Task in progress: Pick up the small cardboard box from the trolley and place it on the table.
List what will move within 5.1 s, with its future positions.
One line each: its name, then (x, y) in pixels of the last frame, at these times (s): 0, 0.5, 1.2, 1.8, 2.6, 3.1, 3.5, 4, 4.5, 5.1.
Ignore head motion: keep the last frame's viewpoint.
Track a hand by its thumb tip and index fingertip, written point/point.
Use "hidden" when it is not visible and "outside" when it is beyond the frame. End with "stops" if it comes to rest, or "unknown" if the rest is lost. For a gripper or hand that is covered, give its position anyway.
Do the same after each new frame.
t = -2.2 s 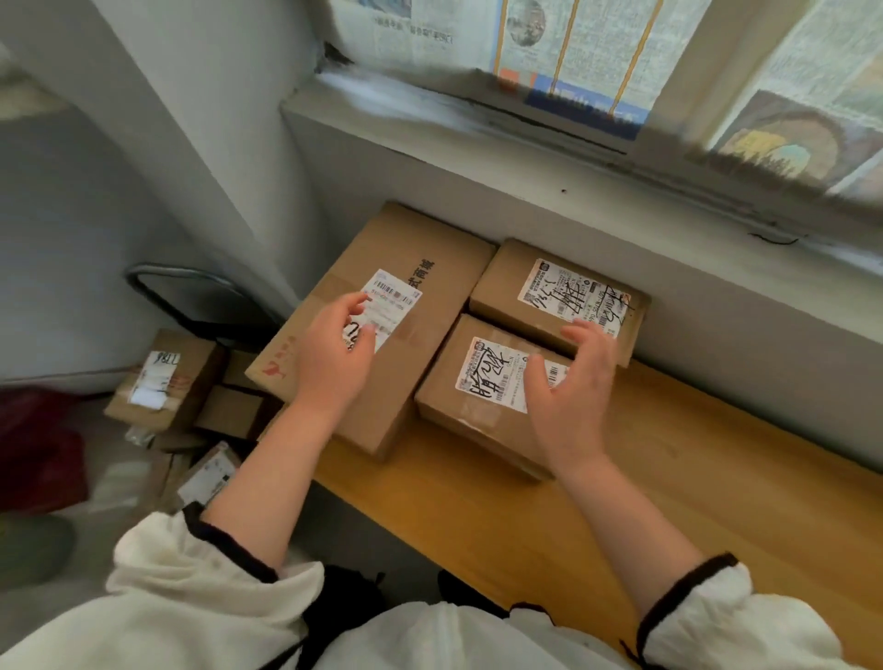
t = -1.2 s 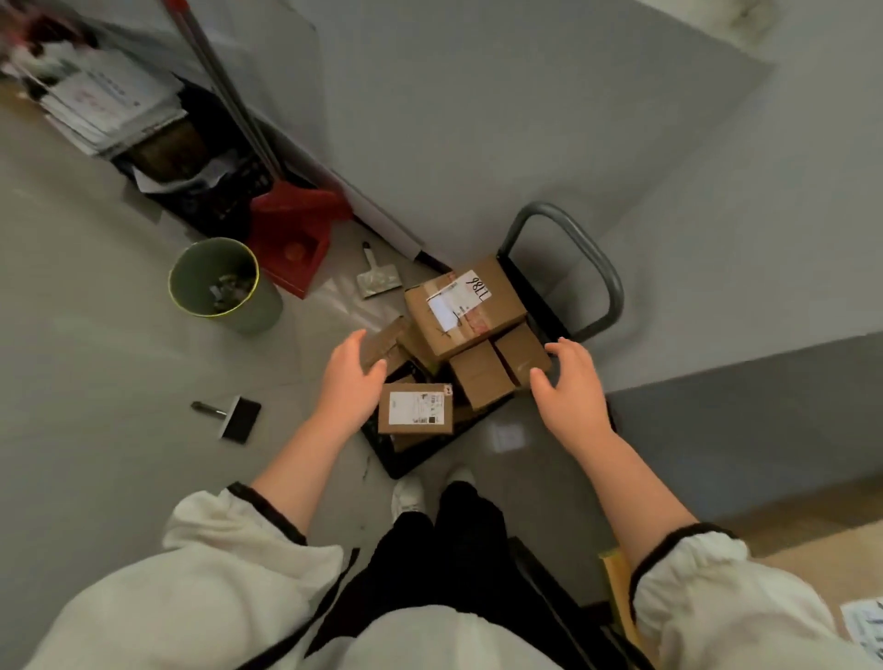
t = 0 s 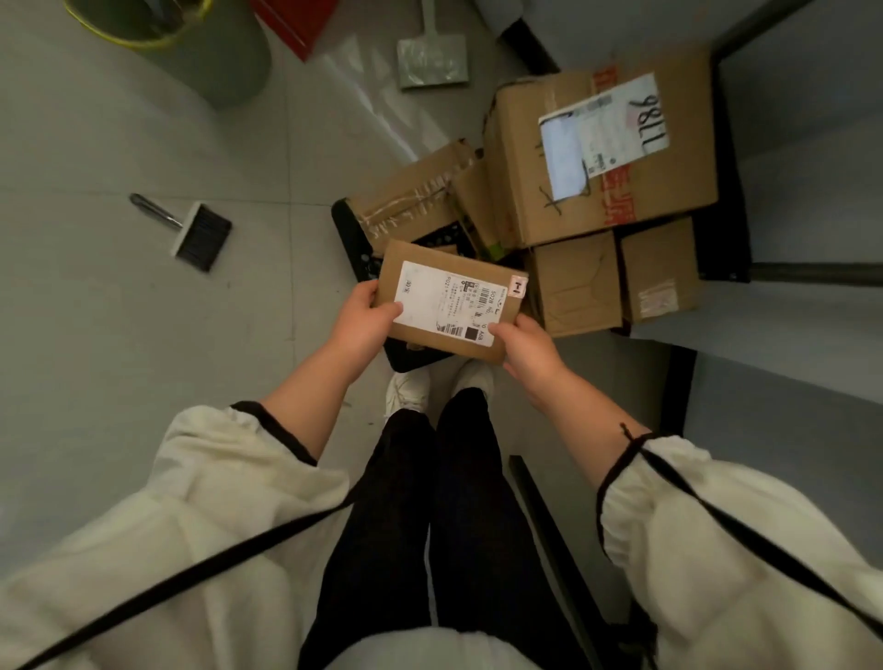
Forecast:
cardboard box with large white label and small corner sticker: (450, 301) hidden hidden hidden hidden hidden hidden hidden hidden outside

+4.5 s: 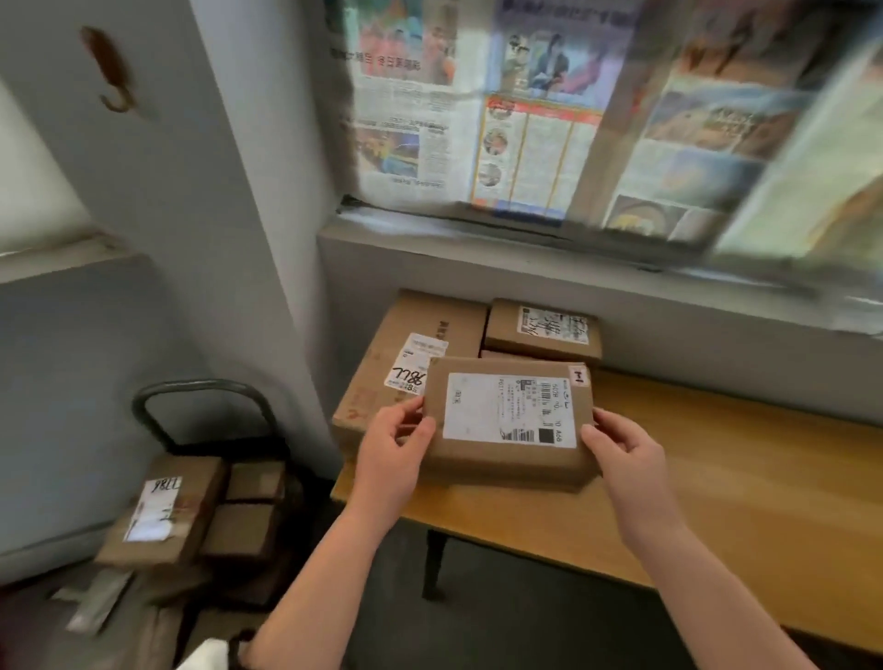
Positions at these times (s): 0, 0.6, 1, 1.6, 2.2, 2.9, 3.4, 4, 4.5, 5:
cardboard box with large white label and small corner sticker: (508, 419) (522, 473) (514, 468) (496, 466) stops
cardboard box with red-printed tape and 7786 label: (163, 512) (163, 512) (163, 512) (163, 512) (163, 512) (163, 512) (158, 506) (43, 498) outside outside
left hand: (429, 412)/(423, 390) (469, 482)/(458, 463) (461, 475)/(450, 462) (412, 465)/(400, 442) (66, 635)/(4, 628) (114, 544)/(90, 551) (137, 538)/(137, 551) (4, 560)/outside outside outside
right hand: (582, 427)/(587, 402) (576, 487)/(580, 471) (567, 488)/(575, 471) (516, 445)/(528, 416) (206, 509)/(200, 477) (204, 457)/(207, 447) (184, 474)/(190, 468) (94, 455)/(100, 451) outside outside

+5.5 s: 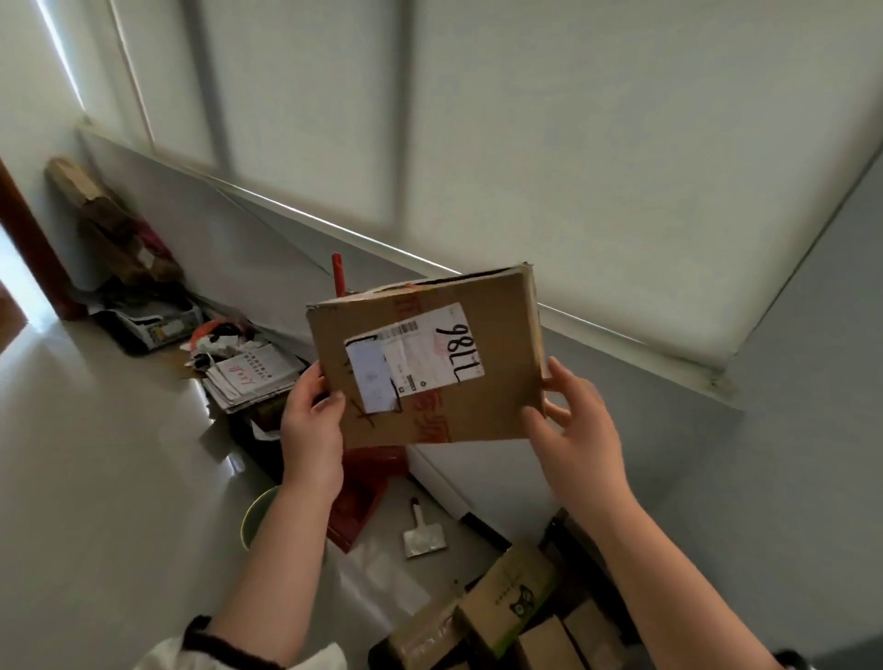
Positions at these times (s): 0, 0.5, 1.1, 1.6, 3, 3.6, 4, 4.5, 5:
cardboard box with red-printed tape and 7786 label: (428, 359) (474, 321) (464, 419) (453, 451) outside hidden hidden hidden hidden
left hand: (338, 388)/(330, 353) (362, 378)/(351, 361) (371, 337)/(364, 325) (376, 396)/(378, 362) outside unknown
right hand: (523, 401)/(545, 349) (544, 403)/(574, 385) (557, 383)/(552, 364) (516, 375)/(530, 400) outside unknown

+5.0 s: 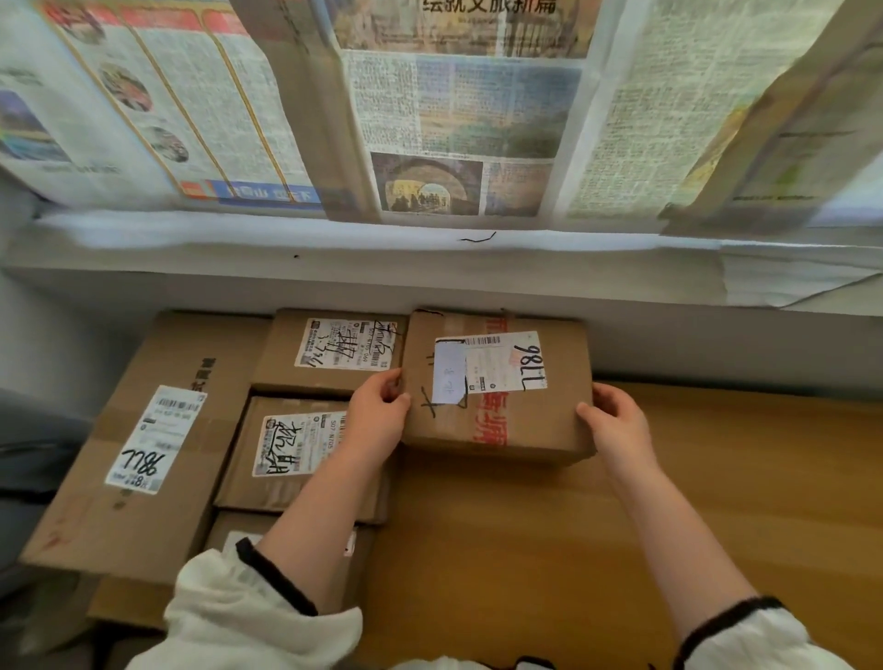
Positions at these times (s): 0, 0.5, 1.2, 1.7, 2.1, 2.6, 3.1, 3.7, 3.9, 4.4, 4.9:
cardboard box with red-printed tape and 7786 label: (497, 384) (495, 387) (491, 402) stops
small cardboard box with pale tape and printed label: (123, 522) (123, 522) (123, 522) (123, 522) (123, 522) (123, 522) (126, 516) (4, 520) outside outside outside
left hand: (405, 391)/(394, 362) (409, 387)/(397, 371) (106, 545)/(51, 496) outside outside outside (97, 533)/(97, 531) outside outside outside outside
right hand: (582, 402)/(588, 382) (575, 402)/(583, 383) (278, 496)/(280, 425) outside outside (40, 552)/(69, 539) (141, 504)/(165, 509) (29, 495)/(48, 504) outside outside outside

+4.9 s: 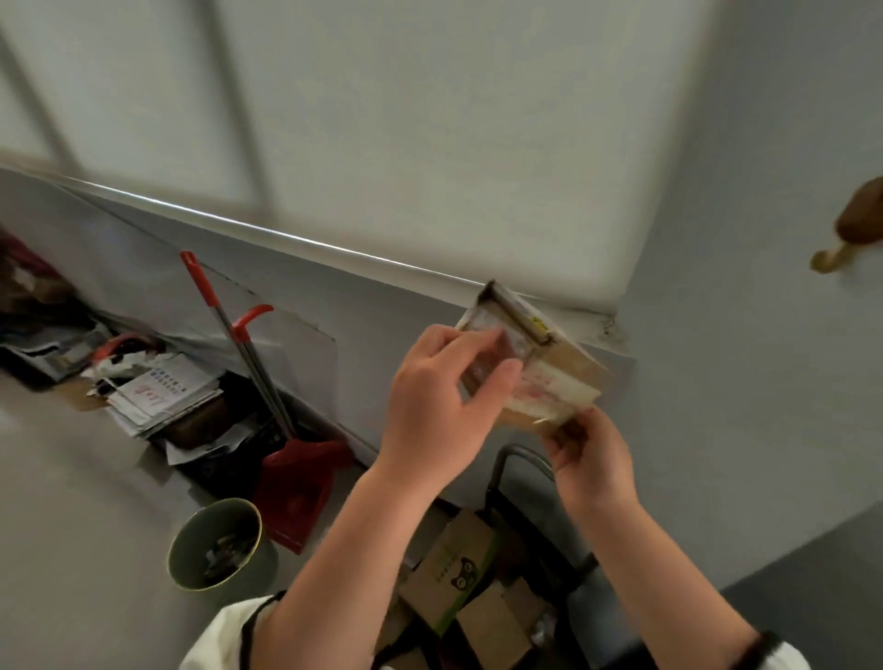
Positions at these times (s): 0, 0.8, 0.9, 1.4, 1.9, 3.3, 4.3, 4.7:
small cardboard box with pale tape and printed label: (531, 359) (508, 346) (520, 353) (665, 488) outside hidden hidden hidden
left hand: (515, 361)/(503, 327) (442, 380)/(433, 357) (451, 390)/(444, 367) (603, 402)/(601, 427) outside unknown
right hand: (565, 410)/(559, 392) (591, 380)/(570, 351) (581, 398)/(573, 362) (739, 480)/(724, 511) outside unknown

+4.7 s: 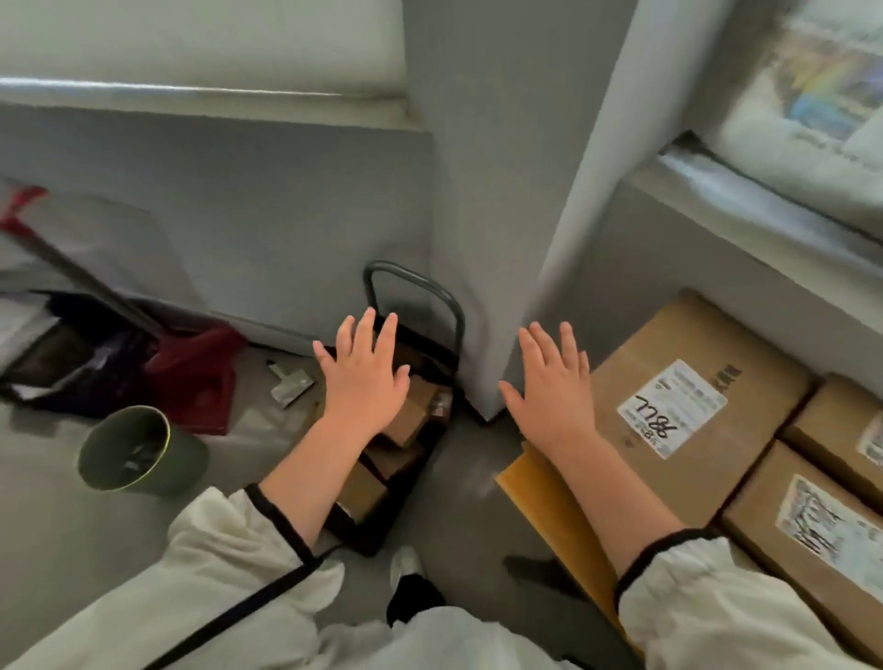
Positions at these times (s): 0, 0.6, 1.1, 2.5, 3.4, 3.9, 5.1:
small cardboard box with wrinkled clear tape: (410, 410) (410, 410) (398, 411) (135, 121) outside outside outside
left hand: (403, 364)/(389, 312) (358, 372)/(348, 342) (388, 385)/(381, 382) (83, 145)/(108, 175) outside outside outside
right hand: (501, 375)/(524, 322) (430, 364)/(445, 367) (434, 400)/(438, 418) (211, 117)/(219, 136) (127, 94)/(75, 56) outside (141, 77)/(136, 63)

